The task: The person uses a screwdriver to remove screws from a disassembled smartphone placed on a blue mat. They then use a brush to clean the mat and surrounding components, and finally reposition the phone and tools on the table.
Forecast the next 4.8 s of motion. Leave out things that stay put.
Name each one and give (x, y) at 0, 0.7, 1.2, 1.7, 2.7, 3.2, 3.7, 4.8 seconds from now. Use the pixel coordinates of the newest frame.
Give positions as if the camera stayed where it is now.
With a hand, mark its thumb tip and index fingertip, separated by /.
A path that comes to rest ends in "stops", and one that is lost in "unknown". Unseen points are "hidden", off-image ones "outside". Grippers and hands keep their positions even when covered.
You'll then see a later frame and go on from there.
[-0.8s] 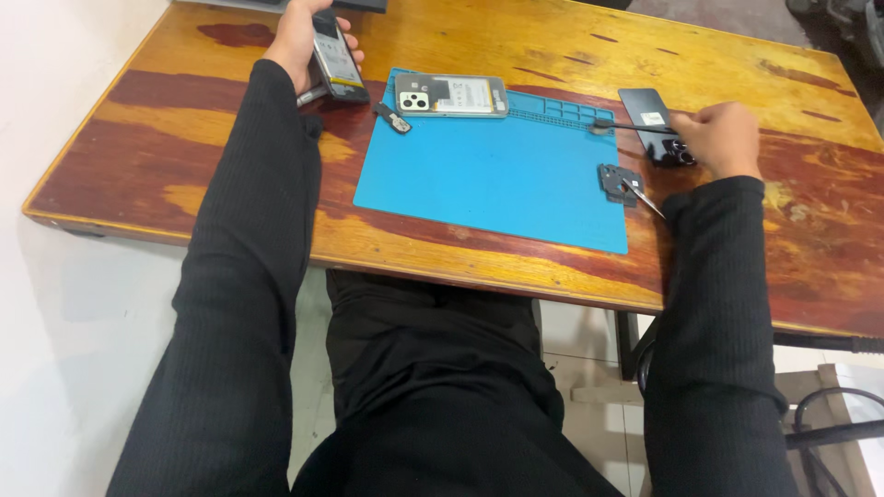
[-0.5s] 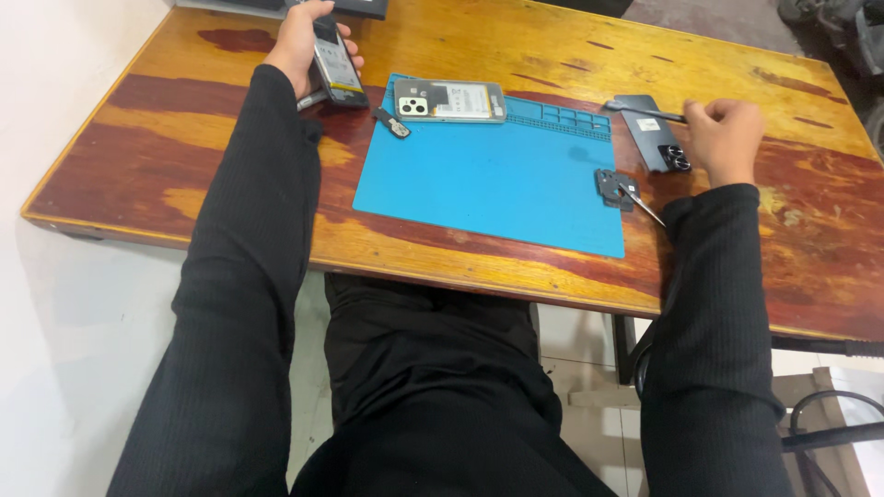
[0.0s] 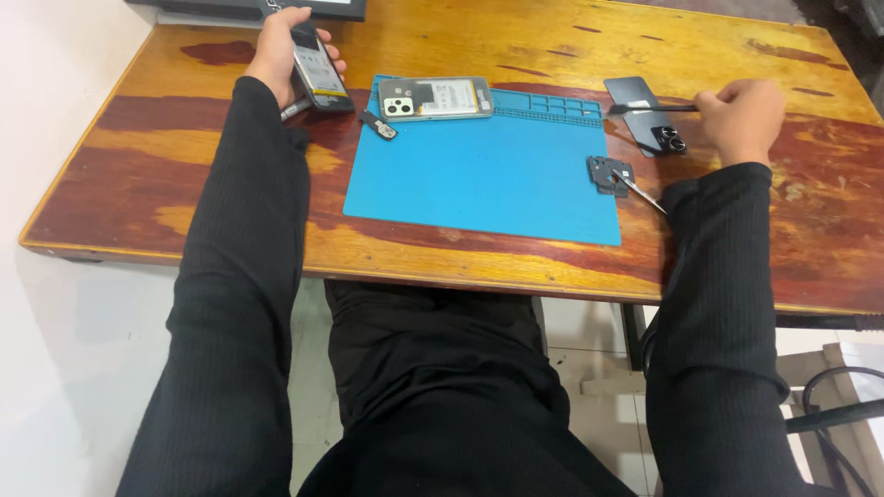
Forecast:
opened black smartphone with exposed battery: (316, 65) (315, 66) (317, 68) (316, 68) (316, 64) (317, 63) (315, 63) (475, 116)
black long-handled cleaning brush: (666, 108) (645, 97) (655, 111) (562, 122) (595, 113) (603, 108) (582, 98) (540, 179)
left hand: (301, 13)/(322, 34) (299, 12)/(321, 34) (302, 12)/(322, 34) (302, 18)/(321, 40) (303, 19)/(322, 40) (304, 16)/(323, 40) (302, 12)/(324, 37) (461, 64)/(474, 77)
right hand: (708, 99)/(717, 110) (690, 86)/(695, 107) (700, 97)/(706, 111) (585, 102)/(608, 125) (619, 103)/(645, 126) (622, 104)/(641, 134) (606, 91)/(611, 128) (527, 167)/(532, 114)

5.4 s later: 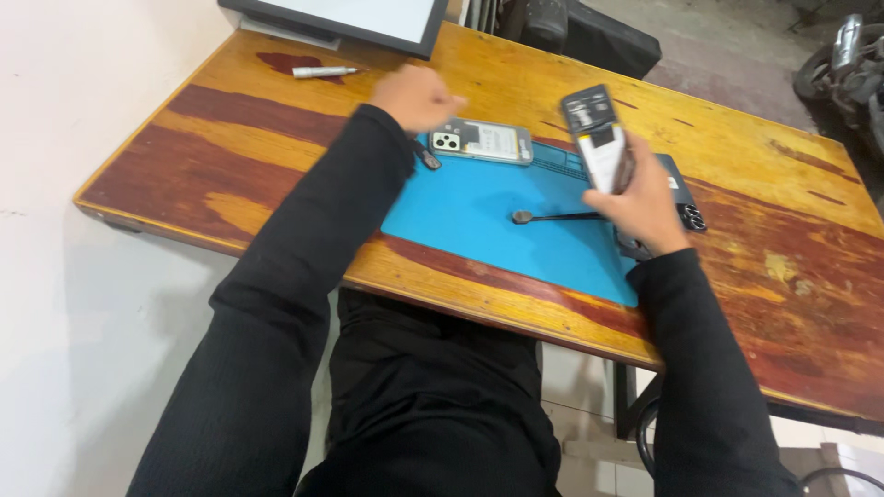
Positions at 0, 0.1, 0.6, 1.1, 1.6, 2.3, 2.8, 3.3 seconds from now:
opened black smartphone with exposed battery: (598, 141) (626, 133) (695, 148) (710, 182) (664, 167) (614, 172) (609, 180) (606, 177)
silver precision screwdriver: (326, 70) (326, 70) (365, 71) (407, 78) (463, 88) (487, 122) (497, 129) (533, 190)
left hand: (462, 95)/(428, 110) (397, 64)/(378, 83) (368, 74)/(356, 61) (389, 106)/(382, 95) (462, 95)/(436, 88) (490, 134)/(464, 126) (498, 140)/(475, 134) (535, 221)/(500, 197)
right hand: (588, 196)/(619, 131) (609, 186)/(642, 127) (669, 191)/(704, 164) (695, 207)/(726, 200) (656, 201)/(683, 166) (614, 209)/(633, 169) (613, 207)/(636, 171) (653, 206)/(680, 184)

